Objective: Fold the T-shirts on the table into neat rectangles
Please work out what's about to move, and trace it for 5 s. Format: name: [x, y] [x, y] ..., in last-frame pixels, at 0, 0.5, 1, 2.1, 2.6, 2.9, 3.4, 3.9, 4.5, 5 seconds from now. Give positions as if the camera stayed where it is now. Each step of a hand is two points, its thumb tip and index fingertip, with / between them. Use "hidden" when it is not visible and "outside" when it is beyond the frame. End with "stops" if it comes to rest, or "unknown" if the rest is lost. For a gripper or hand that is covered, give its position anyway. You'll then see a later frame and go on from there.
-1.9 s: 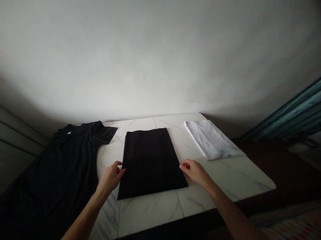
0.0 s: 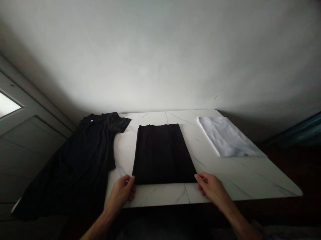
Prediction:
left hand: [137, 175]/[134, 185] [133, 180]/[133, 188] [155, 164]/[157, 151] [152, 145]/[149, 137] [155, 142]/[155, 134] [153, 140]/[151, 132] [149, 132]/[145, 126] [146, 130]/[143, 125] [143, 144]/[141, 137] [139, 141]/[136, 143]
right hand: [194, 176]/[196, 183] [196, 176]/[199, 184] [165, 168]/[162, 154] [163, 148]/[164, 138] [161, 145]/[165, 135] [163, 138]/[167, 130] [163, 134]/[167, 127] [169, 129]/[172, 124] [175, 145]/[179, 136] [182, 140]/[185, 139]

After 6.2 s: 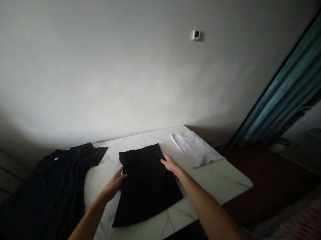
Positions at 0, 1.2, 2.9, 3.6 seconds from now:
folded black T-shirt: [145, 181] [196, 148] stops
left hand: [130, 174]/[130, 167] [190, 152]/[179, 145] [173, 132]/[171, 134] [173, 132]/[171, 128]
right hand: [161, 160]/[160, 157] [211, 142]/[210, 148] [193, 167]/[192, 166] [192, 162]/[191, 164]

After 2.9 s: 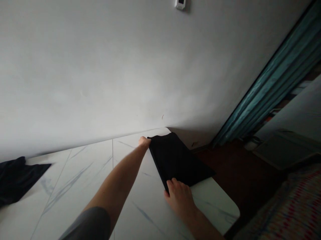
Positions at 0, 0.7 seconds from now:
left hand: [151, 138]/[148, 140] [151, 138]/[149, 133]

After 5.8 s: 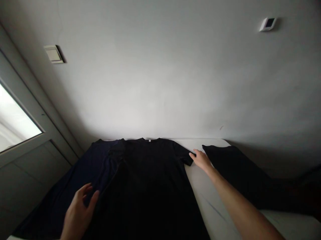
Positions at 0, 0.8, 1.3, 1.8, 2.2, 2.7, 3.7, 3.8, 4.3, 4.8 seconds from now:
black T-shirt with white neck label: [149, 193] [174, 190] [173, 194] [172, 197] [172, 197] [172, 197] [171, 186] [171, 187] [169, 189] [169, 189]
left hand: [96, 192]/[90, 185] [139, 178]/[140, 168] [125, 200]/[125, 202] [129, 210]/[132, 196] [154, 156]/[153, 150] [149, 144]/[148, 142] [157, 140]/[154, 142] [157, 141]/[153, 143] [144, 142]/[142, 143] [142, 141]/[142, 141]
right hand: [191, 154]/[193, 153] [204, 148]/[206, 142] unknown

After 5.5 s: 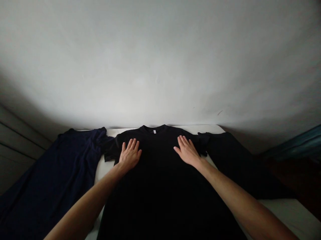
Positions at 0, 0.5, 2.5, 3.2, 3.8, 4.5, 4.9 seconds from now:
black T-shirt with white neck label: [160, 185] [160, 185] [163, 182] [157, 180] stops
left hand: [141, 152]/[140, 143] [147, 173]/[145, 161] [100, 223]/[104, 219] [108, 164]/[108, 164] [108, 163]/[108, 164] [132, 150]/[132, 142] [135, 150]/[132, 141]
right hand: [174, 148]/[177, 139] [177, 173]/[180, 157] [116, 138]/[115, 139] [107, 140]/[107, 141] [107, 140]/[107, 142] [139, 135]/[136, 133] [137, 137]/[136, 131]

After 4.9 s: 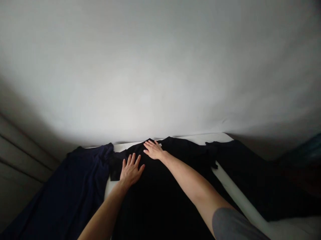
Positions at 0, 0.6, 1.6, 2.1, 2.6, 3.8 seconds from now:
left hand: [144, 164]/[140, 155] [174, 155]/[174, 146] [192, 145]/[186, 139] [190, 145]/[185, 139] [190, 145]/[186, 139] [159, 148]/[158, 142]
right hand: [145, 150]/[144, 144] [216, 149]/[220, 150] [216, 154]/[215, 146] [213, 153]/[213, 155] [213, 162]/[218, 150] [163, 147]/[162, 141]

